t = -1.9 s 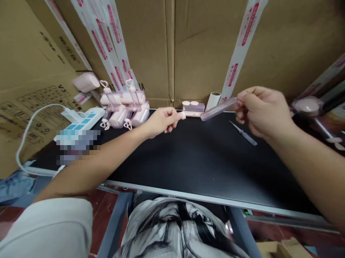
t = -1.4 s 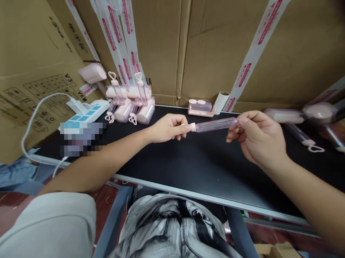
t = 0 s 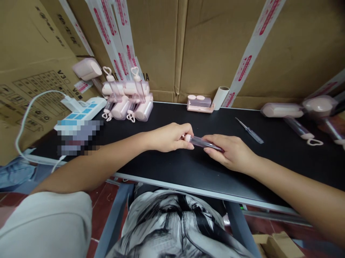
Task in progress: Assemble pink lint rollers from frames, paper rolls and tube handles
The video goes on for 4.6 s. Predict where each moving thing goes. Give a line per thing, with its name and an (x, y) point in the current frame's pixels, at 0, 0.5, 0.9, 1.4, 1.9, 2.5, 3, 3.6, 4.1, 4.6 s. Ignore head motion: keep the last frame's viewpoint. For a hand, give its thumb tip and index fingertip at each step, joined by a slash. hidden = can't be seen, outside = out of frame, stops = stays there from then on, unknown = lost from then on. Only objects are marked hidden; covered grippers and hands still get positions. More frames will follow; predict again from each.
clear pink tube handle: (206, 145) (206, 147) (237, 120) (236, 117) (229, 125) (229, 124) (219, 132) (217, 136) (213, 141) (215, 145)
pink heart-loop handle cap: (187, 137) (187, 141) (203, 122) (223, 136) (228, 145) (234, 145) hidden hidden hidden (235, 153)
pink roller frame: (201, 109) (201, 109) (201, 109) (201, 109) (209, 109) (210, 113) (204, 117) (194, 126) (193, 136) (198, 140)
left hand: (193, 149)/(190, 140) (195, 152)/(192, 144) (218, 131)/(208, 126) (190, 102)/(193, 99) (200, 110)/(199, 110) (202, 117)/(200, 115) (204, 112)/(195, 116) (198, 120)/(189, 125) (194, 121)/(182, 130) (206, 100)/(204, 95)
right hand: (205, 149)/(199, 144) (204, 150)/(200, 148) (225, 126)/(221, 117) (223, 117)/(226, 122) (217, 123)/(225, 128) (217, 125)/(223, 129) (210, 138)/(205, 132) (209, 140)/(205, 137) (205, 140)/(201, 133) (222, 93)/(223, 87)

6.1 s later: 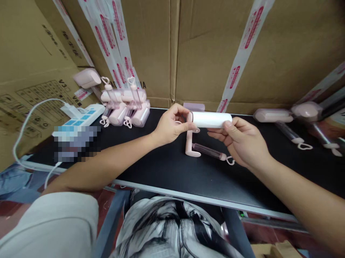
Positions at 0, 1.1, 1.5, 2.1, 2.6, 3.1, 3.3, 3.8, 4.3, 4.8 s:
pink roller frame: (190, 143) (190, 143) (190, 143) (190, 143) (190, 143) (182, 136) (183, 129) (190, 139) (188, 142) (191, 151)
white paper roll: (211, 120) (220, 135) (205, 146) (208, 143) (242, 130) (231, 131) (214, 143) (211, 143) (205, 140) (209, 149)
round pink end plug: (190, 118) (240, 140) (220, 159) (222, 162) (269, 135) (251, 138) (222, 162) (219, 164) (209, 159) (213, 157)
round pink end plug: hidden (185, 134) (191, 130) (194, 123) hidden hidden hidden hidden hidden (209, 123)
left hand: (200, 128)/(188, 115) (195, 110)/(190, 122) (198, 111)/(196, 125) (193, 106)/(199, 117) (198, 117)/(205, 108) (190, 129)/(181, 137) (188, 124)/(183, 127) (196, 118)/(205, 121) (194, 115)/(202, 122) (206, 118)/(207, 126)
right hand: (224, 121)/(227, 129) (235, 141)/(210, 123) (224, 171)/(201, 131) (226, 169)/(208, 123) (266, 129)/(237, 113) (248, 137)/(227, 114) (215, 167)/(213, 126) (212, 171)/(212, 129) (199, 167)/(212, 124) (202, 182)/(208, 129)

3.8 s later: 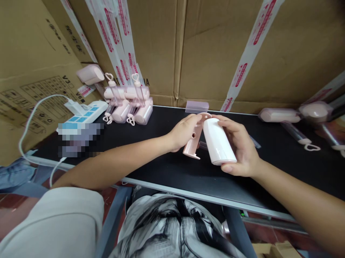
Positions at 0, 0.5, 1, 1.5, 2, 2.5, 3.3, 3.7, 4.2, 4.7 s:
pink roller frame: (195, 137) (193, 140) (196, 150) (204, 144) (214, 136) (215, 133) (218, 129) (216, 130) (215, 134) (221, 123)
white paper roll: (218, 141) (211, 138) (215, 147) (221, 139) (230, 130) (231, 126) (236, 127) (233, 127) (230, 121) (221, 112)
round pink end plug: (225, 163) (214, 158) (219, 155) (224, 153) (230, 150) (226, 141) (221, 148) (222, 148) (215, 133) hidden
round pink end plug: hidden hidden (215, 121) (219, 115) hidden hidden hidden hidden hidden hidden
left hand: (201, 116)/(209, 120) (199, 113)/(207, 120) (211, 116)/(212, 124) (204, 118)/(207, 126) (230, 163)/(207, 146) (226, 155)/(215, 135) (223, 155)/(207, 143) (220, 153)/(206, 146) (218, 148)/(213, 129) (206, 128)/(198, 109)
right hand: (217, 170)/(218, 127) (203, 165)/(217, 122) (206, 180)/(215, 127) (212, 167)/(217, 127) (215, 157)/(227, 121) (212, 153)/(229, 116) (209, 158)/(234, 121) (209, 159)/(231, 123) (211, 144)/(231, 114) (227, 129)/(243, 101)

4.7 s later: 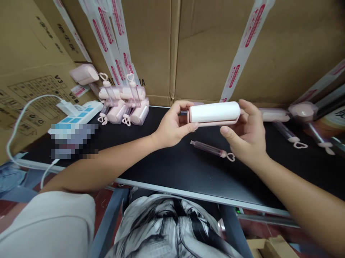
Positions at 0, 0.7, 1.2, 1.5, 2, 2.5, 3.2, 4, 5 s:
clear pink tube handle: (208, 148) (204, 144) (209, 136) (208, 136) (208, 136) (210, 141) (219, 135) (211, 139) (206, 144)
pink heart-loop handle cap: (228, 156) hidden hidden hidden hidden hidden hidden hidden (220, 154)
pink roller frame: (213, 123) (193, 116) (202, 122) (200, 123) (201, 123) (203, 133) (213, 124) (201, 130) (193, 122)
white paper roll: (215, 113) (185, 109) (194, 116) (192, 116) (193, 117) (197, 127) (204, 119) (193, 126) (188, 117)
translucent pink roller cover: (192, 104) (192, 104) (192, 104) (192, 104) (192, 104) (192, 104) (191, 96) (187, 122) (187, 116)
left hand: (200, 128)/(192, 109) (190, 122)/(190, 114) (196, 130)/(195, 119) (197, 131)/(194, 120) (201, 133)/(195, 118) (202, 120)/(191, 128) (192, 97)/(186, 100) (190, 131)/(186, 118) (195, 139)/(198, 135)
right hand: (221, 129)/(235, 102) (203, 148)/(202, 144) (207, 140)/(203, 137) (206, 140)/(202, 138) (207, 141)/(203, 140) (203, 142)/(204, 146) (213, 136)/(207, 130) (206, 141)/(201, 133) (205, 135)/(201, 130)

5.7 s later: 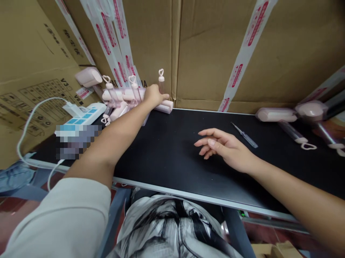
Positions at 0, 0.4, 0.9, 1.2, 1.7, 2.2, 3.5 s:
pink roller frame: (166, 104) (167, 102) (157, 102) stops
white paper roll: (164, 109) (165, 107) (157, 107) stops
translucent pink roller cover: (164, 110) (165, 107) (157, 108) stops
pink lint roller with heart handle: (277, 116) (277, 116) (275, 115) (274, 115) (254, 103) (190, 130) (197, 140)
translucent pink roller cover: (275, 111) (275, 111) (273, 111) (272, 111) (250, 99) (187, 126) (187, 112)
left hand: (167, 97)/(160, 93) (167, 96)/(155, 85) (187, 99)/(180, 86) (182, 130)/(178, 127) (178, 126)/(174, 127) (191, 132)/(185, 120) (170, 79)/(159, 66)
right hand: (205, 140)/(199, 136) (205, 142)/(198, 139) (242, 113)/(243, 115) (269, 120)/(278, 119) (259, 117)/(260, 111) (207, 141)/(202, 135) (212, 147)/(207, 141)

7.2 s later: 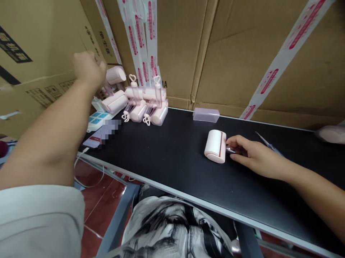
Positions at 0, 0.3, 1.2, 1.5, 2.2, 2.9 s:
clear pink tube handle: (107, 89) (109, 93) (117, 93) stops
pink roller frame: (113, 99) (115, 102) (120, 105) stops
white paper roll: (118, 105) (119, 107) (123, 110) stops
translucent pink roller cover: (119, 106) (120, 108) (124, 111) stops
left hand: (104, 67)/(95, 66) (104, 69)/(98, 71) (116, 46)/(103, 39) (218, 134)/(207, 124) (219, 154)/(226, 141) (218, 147)/(220, 135)
right hand: (229, 155)/(225, 147) (229, 155)/(225, 148) (228, 154)/(225, 147) (227, 151)/(225, 146) (231, 142)/(231, 137) (228, 152)/(236, 144)

